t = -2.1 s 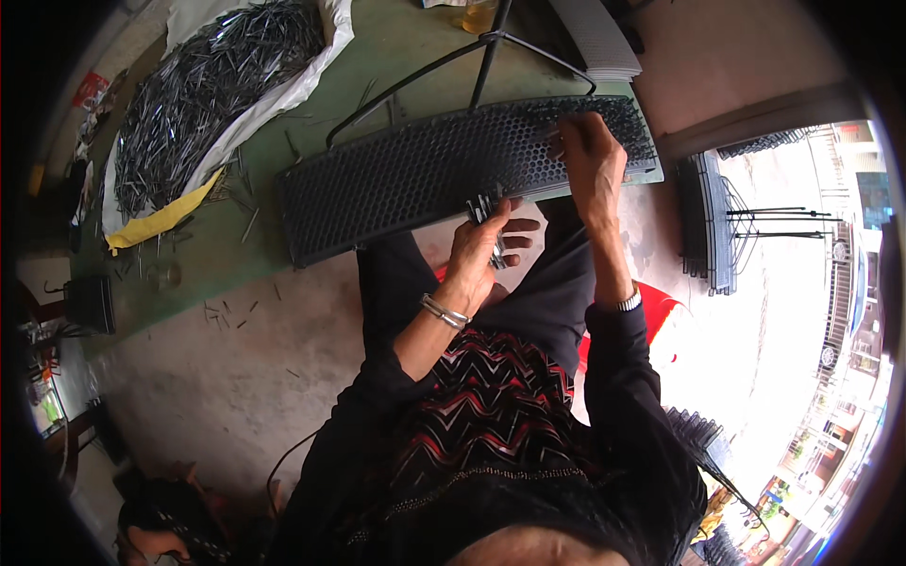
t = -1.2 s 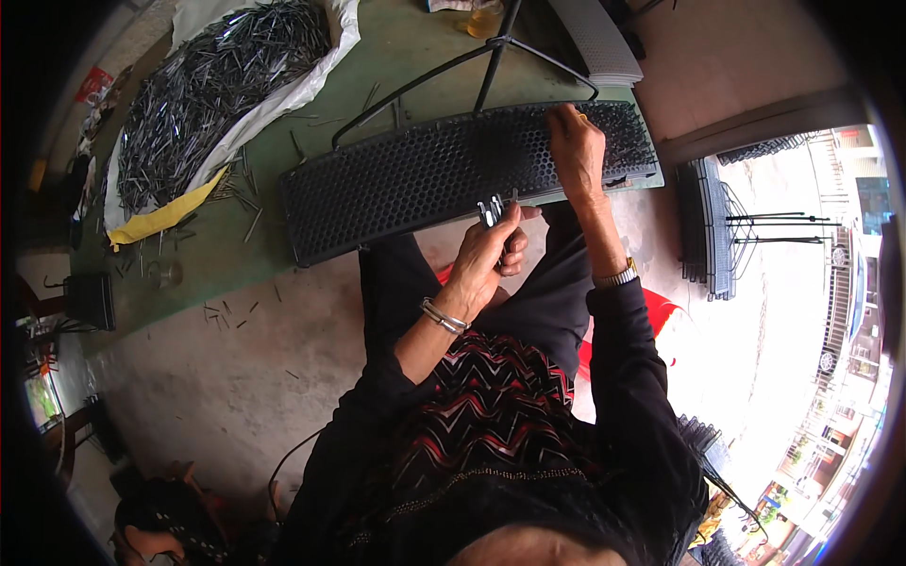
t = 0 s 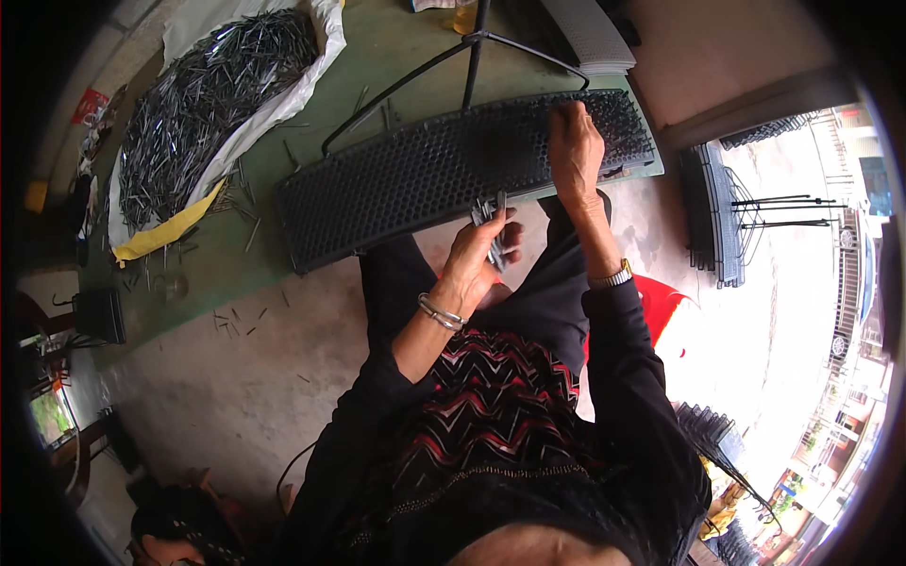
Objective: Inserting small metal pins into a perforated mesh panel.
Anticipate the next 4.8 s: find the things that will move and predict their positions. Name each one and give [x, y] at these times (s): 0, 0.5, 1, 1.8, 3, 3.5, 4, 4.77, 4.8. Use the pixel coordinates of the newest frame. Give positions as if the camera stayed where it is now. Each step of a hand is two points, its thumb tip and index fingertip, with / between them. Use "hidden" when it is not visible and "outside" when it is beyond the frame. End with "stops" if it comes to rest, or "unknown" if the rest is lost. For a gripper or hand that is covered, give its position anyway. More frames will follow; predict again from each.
left hand: [502, 207]/[513, 216] [503, 202]/[516, 210] [509, 205]/[519, 205] [511, 206]/[522, 215] [505, 212]/[520, 214] [520, 215]/[532, 223] [510, 208]/[523, 213] stops
right hand: [557, 111]/[561, 111] [537, 115]/[541, 109] [519, 193]/[516, 193] [525, 196]/[521, 194] [545, 126]/[544, 116] [528, 207]/[523, 201] [584, 138]/[584, 136] [560, 137]/[561, 127] [561, 138]/[561, 127]

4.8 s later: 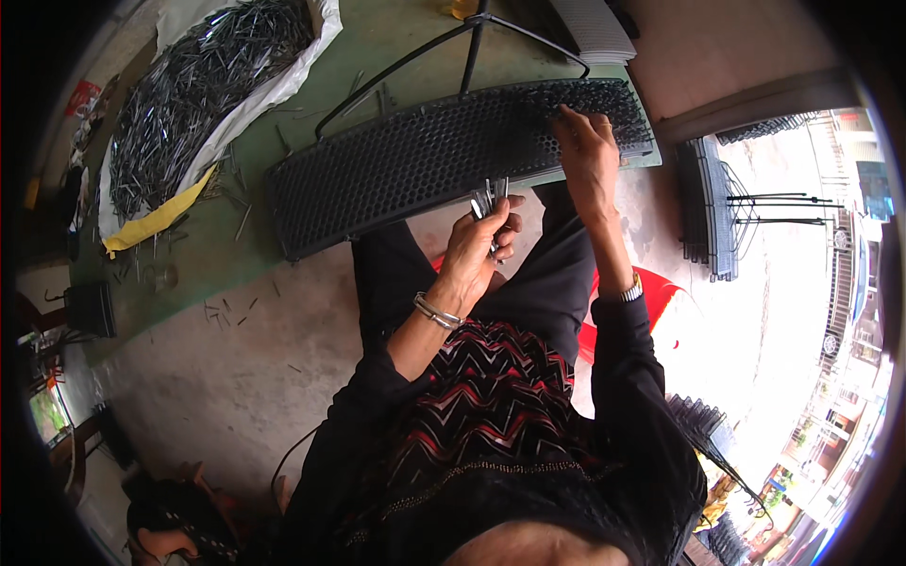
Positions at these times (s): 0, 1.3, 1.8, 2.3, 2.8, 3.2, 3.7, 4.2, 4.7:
left hand: [504, 199]/[520, 205] [507, 184]/[517, 192] [526, 204]/[538, 221] [525, 203]/[537, 220] [526, 207]/[537, 222] [529, 208]/[539, 221] [518, 204]/[527, 217] [521, 206]/[531, 218] [524, 210]/[535, 219]
right hand: [560, 126]/[561, 114] [526, 222]/[526, 203] [539, 202]/[535, 206] [544, 196]/[538, 203] [545, 200]/[542, 204] [542, 200]/[544, 204] [586, 163]/[585, 163] [583, 129]/[586, 129] [574, 127]/[576, 126]

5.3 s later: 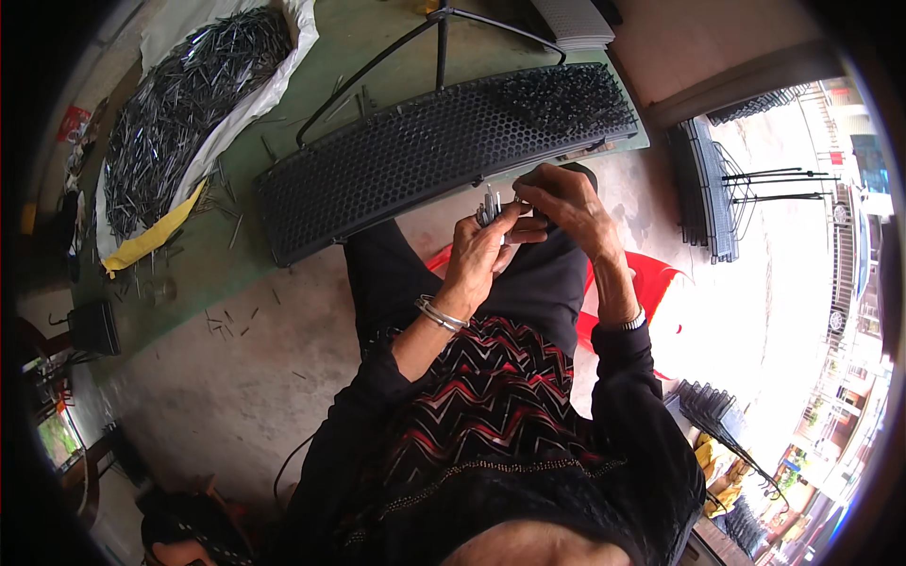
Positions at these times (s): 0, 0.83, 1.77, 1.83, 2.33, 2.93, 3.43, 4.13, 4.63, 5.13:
bunch of small metal pins: [488, 209] [498, 213] [502, 213] [503, 213] [504, 216] [480, 208] [465, 192] [458, 185] stops
left hand: [514, 201]/[528, 210] [516, 204]/[534, 225] [525, 216]/[545, 219] [525, 218]/[546, 219] [527, 227]/[531, 236] [493, 184]/[517, 196] [483, 176]/[499, 191] [482, 173]/[495, 195] [478, 175]/[493, 195] [475, 178]/[491, 194]
right hand: [527, 192]/[523, 189] [585, 126]/[584, 122] [567, 128]/[569, 124] [561, 130]/[562, 126] [519, 210]/[517, 208] [523, 185]/[521, 171] [513, 181]/[511, 170] [502, 158]/[497, 169] [495, 169]/[494, 171] [495, 166]/[494, 166]

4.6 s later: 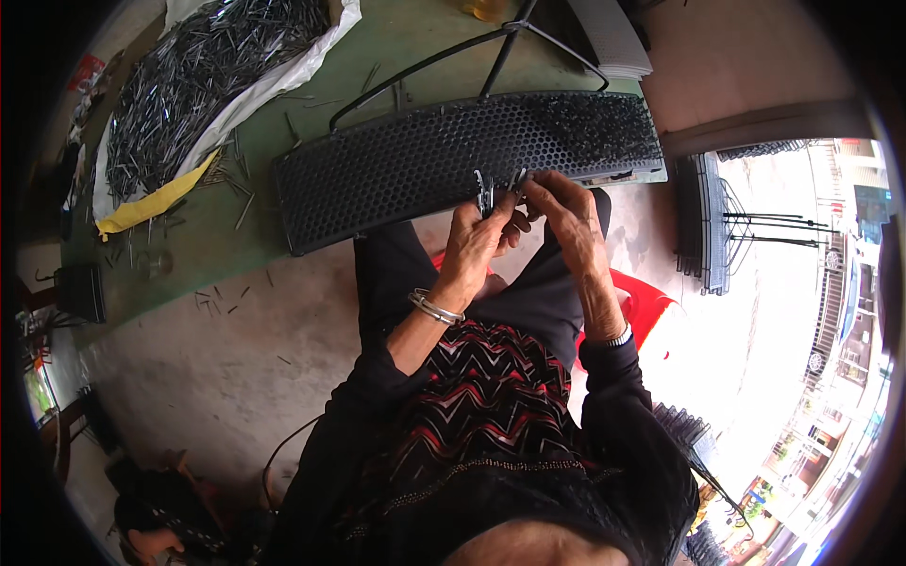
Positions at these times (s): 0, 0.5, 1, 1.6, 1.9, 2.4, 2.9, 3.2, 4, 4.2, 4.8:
bunch of small metal pins: [486, 197] [483, 199] [484, 199] [483, 202] [489, 205] [486, 207] [493, 201] [498, 204] stops
left hand: [512, 190]/[522, 211] [508, 192]/[519, 210] [507, 195]/[517, 207] [509, 198]/[520, 205] [516, 200]/[526, 206] [501, 197]/[516, 208] [512, 199]/[528, 212] [516, 204]/[536, 214] [516, 203]/[530, 222] [511, 197]/[529, 215] [524, 210]/[539, 224]
right hand: [529, 186]/[525, 188] [528, 184]/[526, 183] [560, 102]/[562, 98] [541, 104]/[548, 95] [528, 177]/[526, 179] [567, 104]/[570, 106] [545, 111]/[546, 103] [540, 141]/[541, 128] [579, 127]/[581, 125] stops

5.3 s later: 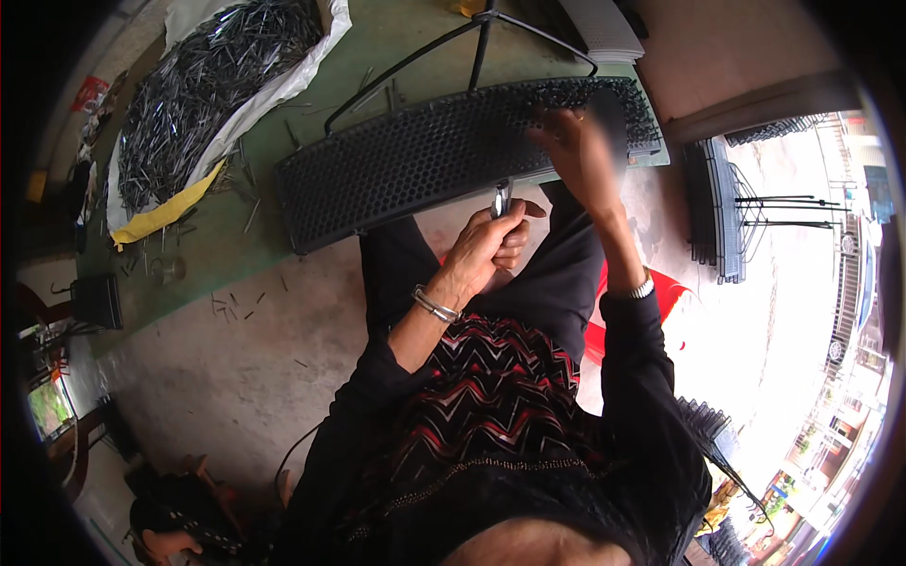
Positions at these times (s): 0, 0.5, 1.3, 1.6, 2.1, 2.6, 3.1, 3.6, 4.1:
bunch of small metal pins: [501, 202] [506, 210] [494, 207] [496, 206] [504, 210] [513, 224] [507, 215] [514, 231] [520, 227]
left hand: [521, 204]/[540, 217] [530, 209]/[545, 220] [511, 199]/[529, 213] [516, 203]/[536, 214] [528, 209]/[548, 213] [541, 224]/[555, 228] [526, 205]/[550, 224] [529, 220]/[540, 229] [529, 214]/[548, 224]
right hand: [542, 127]/[548, 116] [541, 185]/[538, 186] [570, 119]/[572, 116] [562, 118]/[564, 114] [554, 126]/[558, 112] [532, 213]/[528, 212] [594, 133]/[590, 135] [579, 124]/[582, 122] [569, 130]/[572, 114]

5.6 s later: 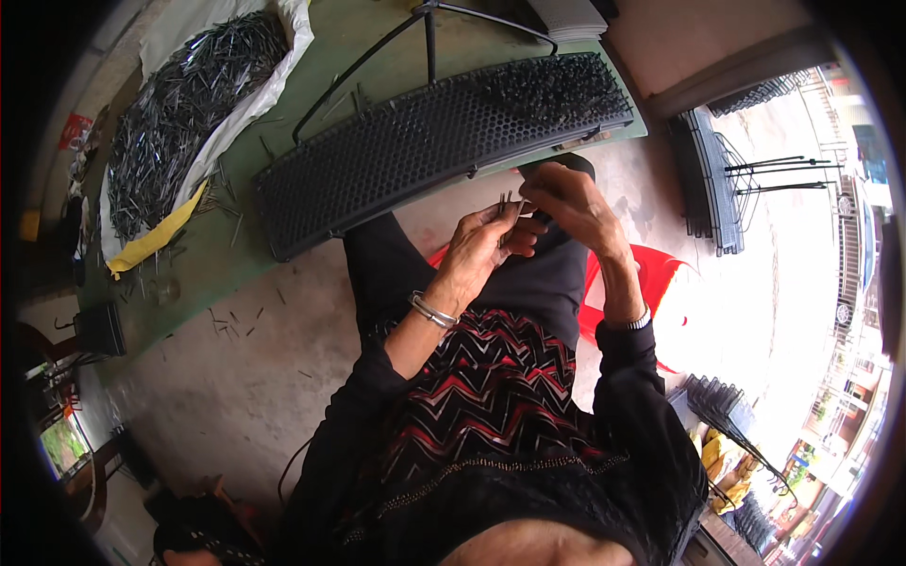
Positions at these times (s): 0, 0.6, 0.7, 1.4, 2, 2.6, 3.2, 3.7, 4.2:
left hand: [513, 201]/[531, 206] [509, 202]/[532, 210] [510, 201]/[534, 210] [525, 208]/[547, 223] [513, 205]/[534, 216] [505, 206]/[526, 216] [502, 214]/[522, 220] [498, 217]/[518, 223] [464, 200]/[488, 201]
right hand: [528, 194]/[525, 191] [552, 120]/[554, 116] [550, 119]/[551, 114] [531, 205]/[526, 208] [571, 119]/[572, 116] [563, 116]/[561, 113] [552, 120]/[550, 117] [545, 120]/[545, 116] [533, 139]/[533, 136]

